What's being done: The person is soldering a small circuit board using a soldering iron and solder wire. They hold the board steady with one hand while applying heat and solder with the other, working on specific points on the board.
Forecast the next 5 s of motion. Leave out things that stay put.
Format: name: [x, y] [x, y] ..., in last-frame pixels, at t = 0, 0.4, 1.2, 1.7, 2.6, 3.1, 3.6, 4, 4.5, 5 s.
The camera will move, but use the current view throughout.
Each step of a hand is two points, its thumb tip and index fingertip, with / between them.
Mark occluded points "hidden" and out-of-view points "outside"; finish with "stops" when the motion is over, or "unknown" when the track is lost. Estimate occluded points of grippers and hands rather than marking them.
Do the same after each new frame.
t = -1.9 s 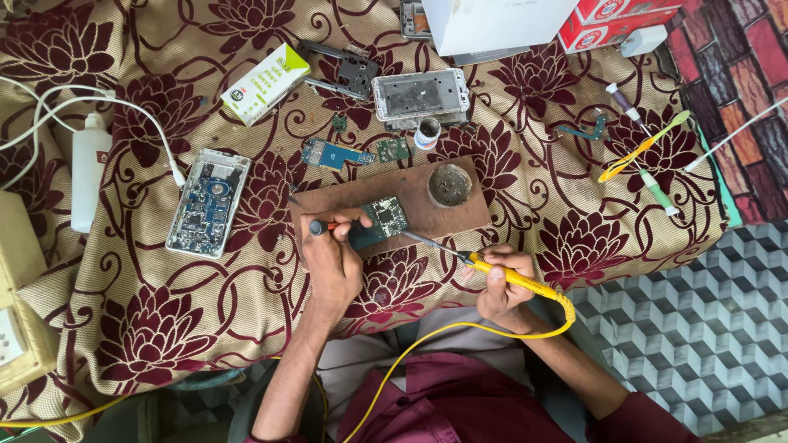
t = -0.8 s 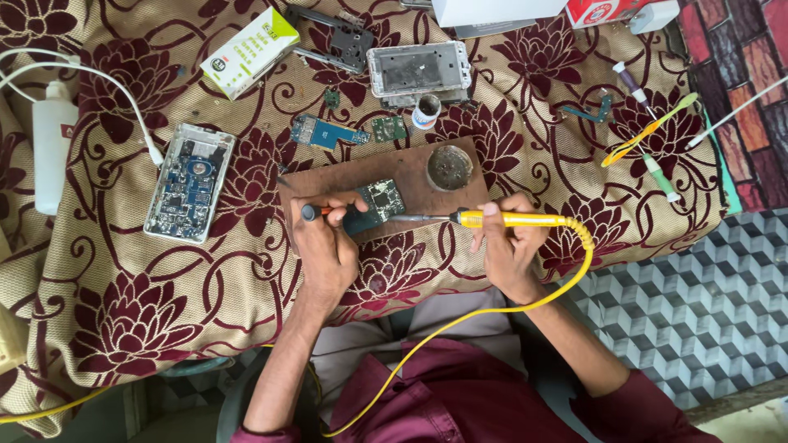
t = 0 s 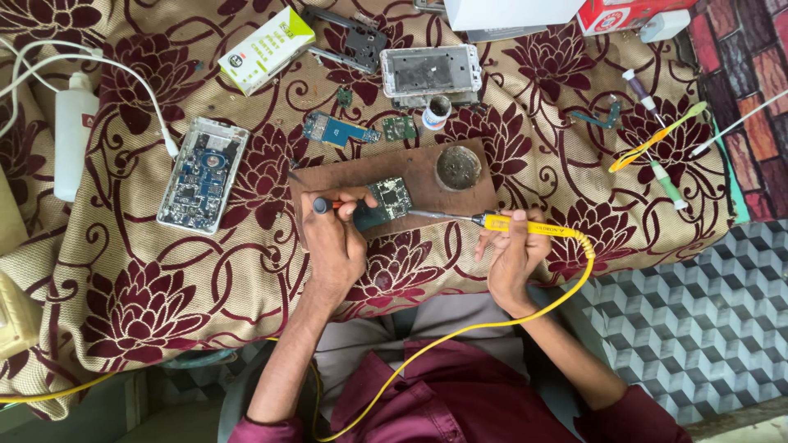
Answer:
yellow soldering iron: [495, 223] [489, 226] [490, 223] [490, 228] [480, 218] [476, 214] [472, 216] [502, 208] [490, 223] [491, 223]
left hand: [340, 205]/[347, 199] [340, 201]/[344, 189] [343, 199]/[348, 197] [335, 202]/[325, 180] [337, 206]/[343, 196] [339, 201]/[333, 183] [345, 199]/[352, 194] [350, 199]/[354, 198] [338, 199]/[350, 196] [353, 196]/[363, 193]
right hand: [519, 214]/[505, 219] [511, 218]/[498, 221] [512, 218]/[498, 219] [511, 221]/[498, 221] [500, 207]/[489, 219] [494, 203]/[482, 213] [493, 209]/[477, 212] [527, 202]/[504, 218] [514, 218]/[492, 217] [512, 219]/[495, 217]

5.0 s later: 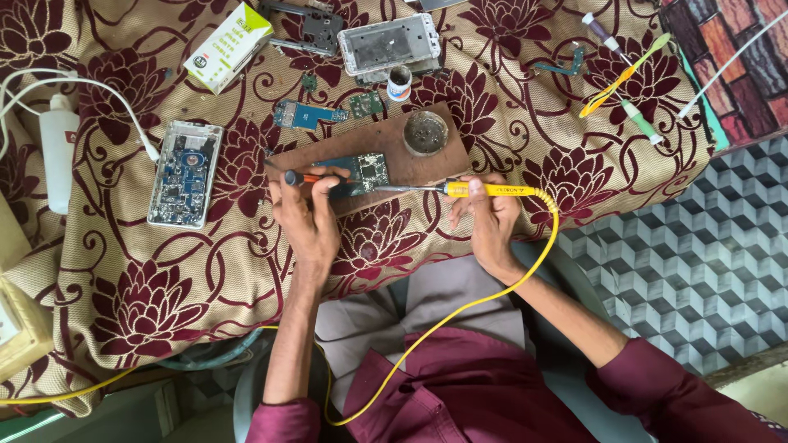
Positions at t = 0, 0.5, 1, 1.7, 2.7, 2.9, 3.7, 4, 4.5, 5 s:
yellow soldering iron: [458, 190] [458, 183] [461, 183] [454, 182] [451, 177] [454, 176] [450, 175] [457, 172] [448, 174] [451, 177]
right hand: [476, 183]/[463, 184] [480, 179]/[464, 180] [481, 176]/[467, 177] [474, 173]/[462, 176] [470, 166]/[453, 174] [475, 165]/[457, 172] [468, 163]/[452, 171] [480, 159]/[462, 167] [466, 166]/[450, 172] [471, 167]/[455, 177]

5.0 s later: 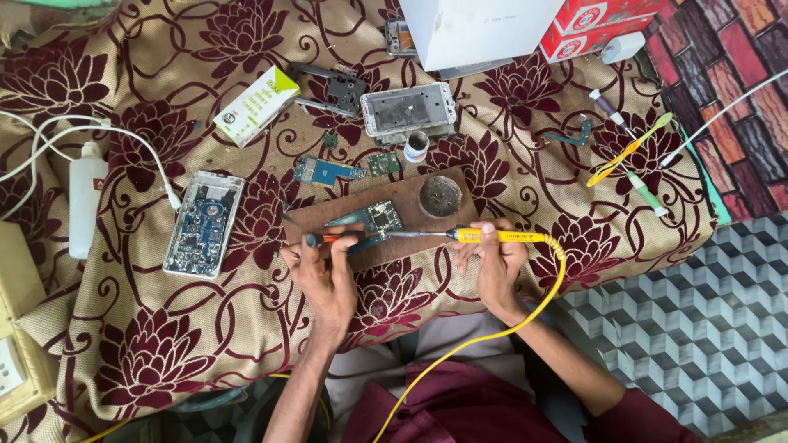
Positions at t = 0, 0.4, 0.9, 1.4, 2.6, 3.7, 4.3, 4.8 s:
yellow soldering iron: [468, 235] [466, 235] [468, 235] [467, 235] [469, 231] [477, 237] [485, 238] [489, 241]
right hand: [488, 227]/[471, 234] [487, 227]/[471, 229] [489, 229]/[474, 228] [486, 228]/[472, 231] [487, 221]/[471, 227] [498, 229]/[483, 232] [507, 231]/[497, 234] [510, 232]/[499, 237]

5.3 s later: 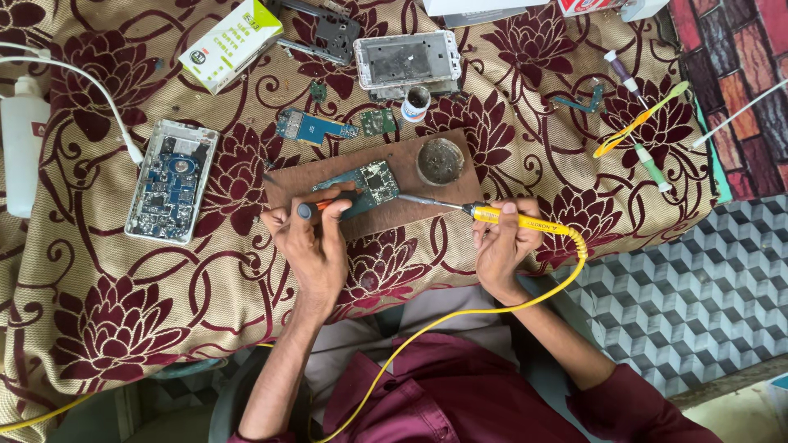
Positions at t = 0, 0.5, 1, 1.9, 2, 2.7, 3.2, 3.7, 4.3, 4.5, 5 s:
yellow soldering iron: [486, 214] [486, 223] [475, 234] [478, 232] [477, 231] [472, 245] stops
right hand: [509, 206]/[498, 209] [507, 222]/[500, 217] [489, 234]/[491, 226] [493, 234]/[493, 226] [492, 235]/[494, 223] [476, 255]/[484, 235] [471, 257]/[480, 237] stops

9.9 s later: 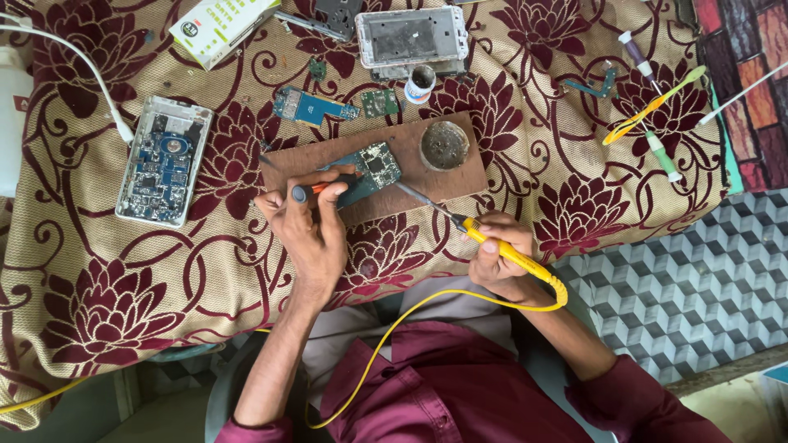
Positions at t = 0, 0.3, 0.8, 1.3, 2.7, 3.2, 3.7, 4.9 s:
yellow soldering iron: [477, 230] [474, 231] [471, 232] [478, 226] [483, 214] [482, 208] [483, 208] [490, 200]
right hand: [486, 241]/[494, 226] [477, 242]/[488, 228] [475, 244]/[488, 229] [489, 237]/[494, 222] [503, 214]/[498, 209] [504, 205]/[496, 202] [506, 207]/[499, 202] [515, 194]/[503, 191]

